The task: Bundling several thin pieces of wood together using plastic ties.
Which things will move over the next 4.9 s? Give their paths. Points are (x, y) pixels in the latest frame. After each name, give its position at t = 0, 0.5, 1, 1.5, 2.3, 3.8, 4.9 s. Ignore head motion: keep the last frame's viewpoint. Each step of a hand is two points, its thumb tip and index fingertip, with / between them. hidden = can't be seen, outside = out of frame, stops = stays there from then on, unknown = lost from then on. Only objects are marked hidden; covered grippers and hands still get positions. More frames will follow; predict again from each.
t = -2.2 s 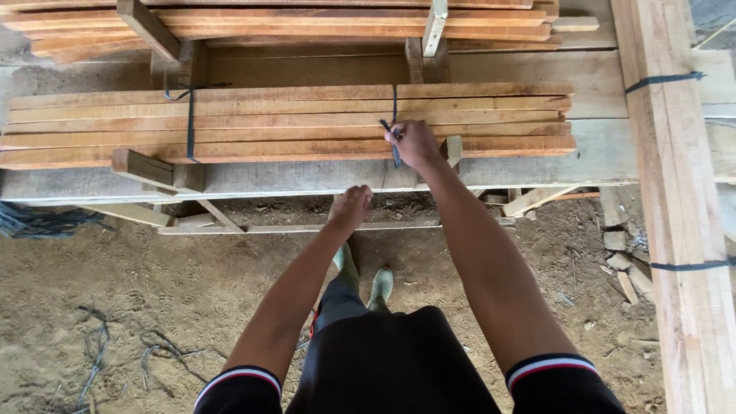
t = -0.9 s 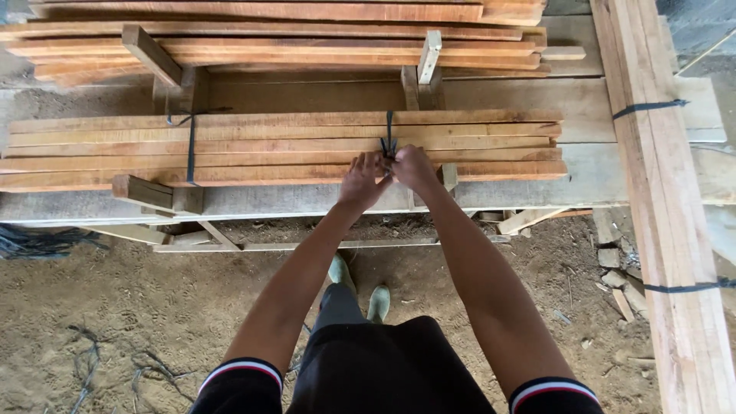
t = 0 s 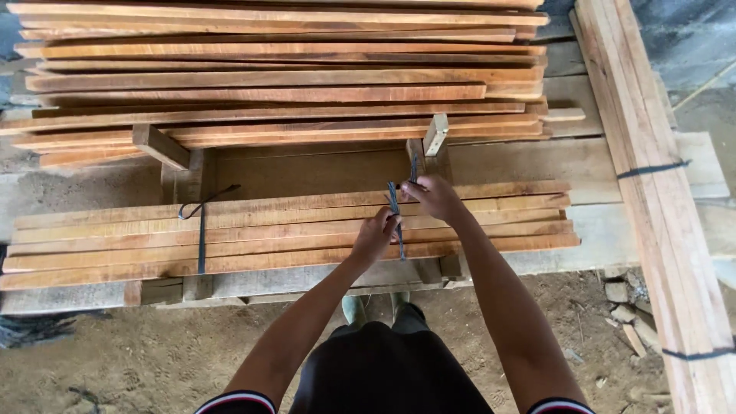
left hand: (399, 218)/(396, 222) (398, 202)/(398, 210) (392, 194)/(390, 198) (398, 194)/(391, 190) (411, 207)/(404, 201) (409, 200)/(403, 201) (398, 213)/(388, 216)
right hand: (402, 189)/(415, 203) (411, 164)/(399, 169) (415, 177)/(413, 174) (413, 181)/(414, 179) (406, 183)/(410, 185) (401, 188)/(415, 193) (408, 181)/(413, 187)

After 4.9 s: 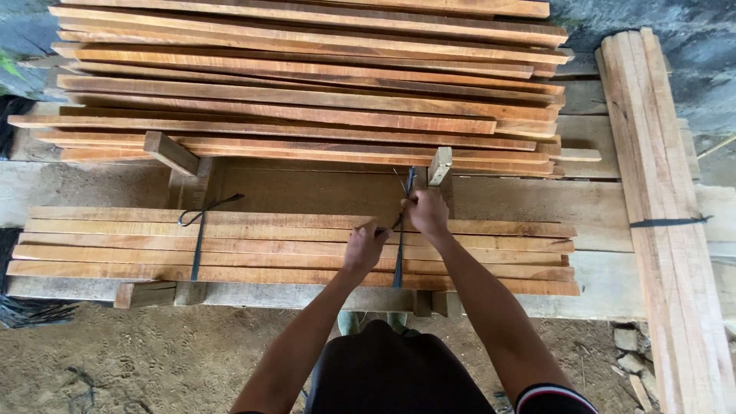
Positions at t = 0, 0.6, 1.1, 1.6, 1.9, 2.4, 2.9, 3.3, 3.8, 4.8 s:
black plastic tie: (401, 230) (400, 226) (400, 228) (401, 228) (397, 232) (398, 236) (393, 233) (401, 250) (399, 278) (401, 250)
left hand: (392, 234)/(383, 236) (390, 197)/(398, 199) (389, 190)/(397, 200) (397, 224)/(403, 238) (397, 231)/(401, 244) (387, 208)/(395, 224) (386, 229)/(392, 243) (393, 244)/(400, 255) (398, 223)/(403, 238) (393, 217)/(399, 232)
right hand: (406, 201)/(411, 207) (416, 177)/(409, 187) (415, 176)/(414, 187) (404, 173)/(404, 185) (377, 189)/(381, 203) (379, 186)/(383, 201) (378, 182)/(381, 197) (379, 203)/(383, 211) (388, 184)/(387, 197) (386, 185)/(388, 194)

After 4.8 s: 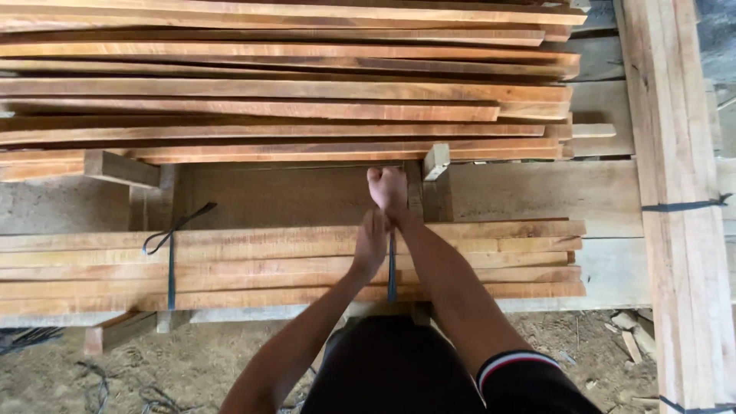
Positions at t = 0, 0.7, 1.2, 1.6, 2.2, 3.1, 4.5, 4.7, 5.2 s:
black plastic tie: (392, 244) (394, 238) (395, 235) (384, 221) (378, 215) (377, 216) (380, 220) (379, 220) (381, 229)
left hand: (381, 211)/(389, 227) (387, 226)/(390, 236) (393, 235)/(396, 227) (386, 188)/(385, 203) (368, 167)/(374, 179) (380, 185)/(376, 204) (385, 208)/(382, 204) (390, 209)/(382, 205) (385, 215)/(377, 204)
right hand: (375, 170)/(378, 179) (374, 172)/(379, 187) (375, 169)/(380, 182) (403, 147)/(417, 131) (385, 219)/(370, 206) (381, 226)/(371, 214) (383, 209)/(379, 197) (385, 216)/(382, 208) (388, 220)/(385, 210)

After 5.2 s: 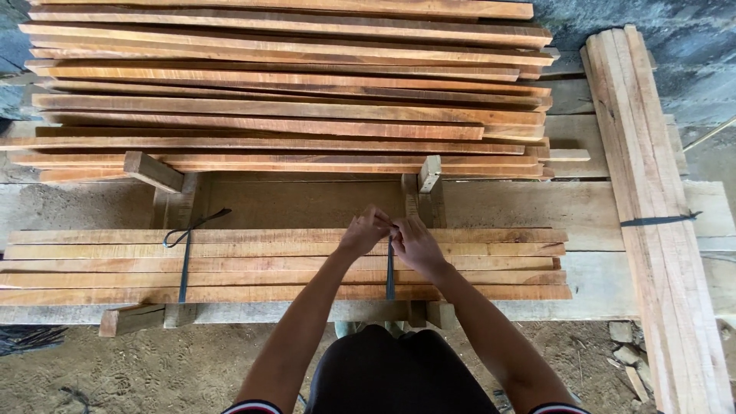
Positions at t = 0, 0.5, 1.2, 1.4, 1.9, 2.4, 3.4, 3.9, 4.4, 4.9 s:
left hand: (394, 232)/(387, 222) (388, 232)/(387, 219) (389, 227)/(376, 219) (388, 222)/(376, 216) (381, 221)/(383, 218) (393, 221)/(386, 219) (383, 228)/(379, 228) (395, 222)/(389, 227) (391, 228)/(389, 234) (393, 232)/(390, 238)
right hand: (397, 236)/(395, 227) (396, 233)/(393, 227) (386, 225)/(392, 229) (387, 221)/(395, 228) (391, 215)/(392, 221) (390, 215)/(388, 220) (394, 215)/(394, 214) (390, 205)/(391, 203) (383, 195)/(388, 203) (381, 201)/(385, 210)

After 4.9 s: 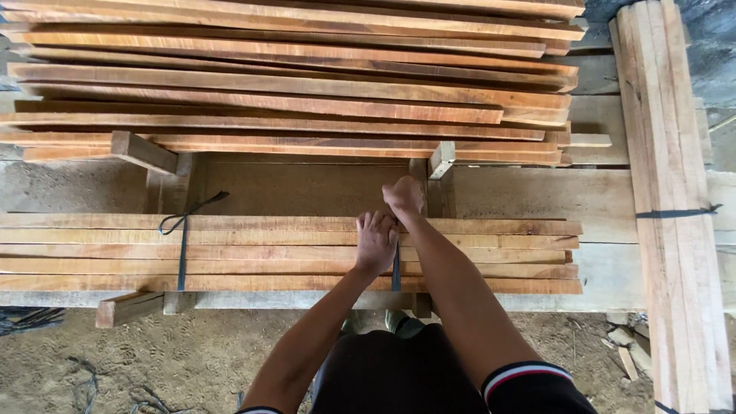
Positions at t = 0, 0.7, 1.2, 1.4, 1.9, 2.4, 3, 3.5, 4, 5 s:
bundle of thin wooden slats: (285, 252) (285, 252) (288, 253) (284, 246) (282, 243) (301, 249) (282, 244) (287, 241) (282, 227) (287, 184)
black plastic tie: (397, 238) (382, 234) (382, 234) (382, 234) (382, 234) (382, 234) (382, 234) (382, 234) (376, 227) hidden
left hand: (398, 226)/(395, 232) (359, 238)/(354, 223) (260, 243)/(255, 217) (257, 248)/(250, 221) (261, 246)/(251, 217) (271, 255)/(254, 221) (254, 267)/(262, 243) (242, 269)/(264, 241) (242, 250)/(264, 212) (227, 205)/(215, 168)
right hand: (386, 190)/(391, 200) (390, 200)/(396, 199) (378, 242)/(390, 215) (379, 246)/(391, 219) (382, 242)/(390, 213) (388, 247)/(397, 220) (370, 291)/(378, 239) (398, 277)/(381, 238) (404, 258)/(388, 218) (391, 200)/(402, 165)

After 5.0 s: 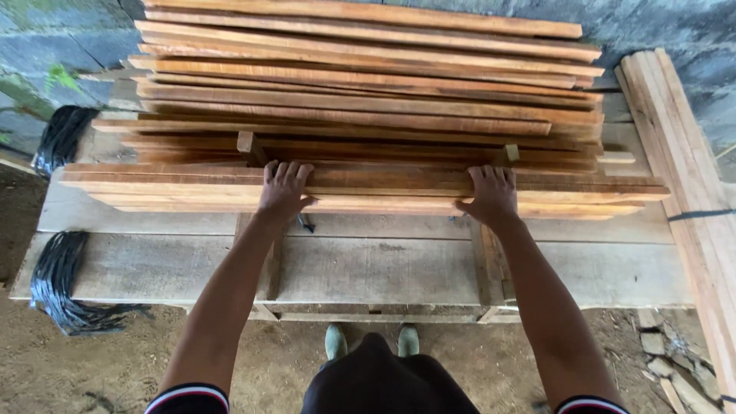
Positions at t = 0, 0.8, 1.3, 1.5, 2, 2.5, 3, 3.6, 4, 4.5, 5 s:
bundle of thin wooden slats: (366, 187) (371, 186) (374, 183) (370, 184) (341, 180) (346, 182) (336, 179) (309, 173) (314, 169) (321, 169) (315, 172)
black plastic tie: hidden (489, 186) (494, 182) (470, 210) (458, 197) (465, 202) (454, 191) hidden hidden hidden hidden
left hand: (312, 203)/(311, 168) (352, 195)/(355, 163) (355, 196)/(353, 163) (352, 197)/(349, 163) (402, 194)/(400, 162) (406, 194)/(406, 161) (427, 195)/(428, 162) (439, 190)/(437, 155) (437, 189)/(433, 161) (452, 184)/(434, 162) (442, 192)/(433, 162)
right hand: (459, 204)/(471, 174) (414, 194)/(413, 163) (430, 197)/(435, 163) (459, 199)/(468, 167) (446, 196)/(462, 167) (450, 196)/(466, 169) (447, 194)/(453, 165) (523, 195)/(530, 165) (521, 194)/(532, 166) (510, 187)/(535, 164) (515, 194)/(528, 164)

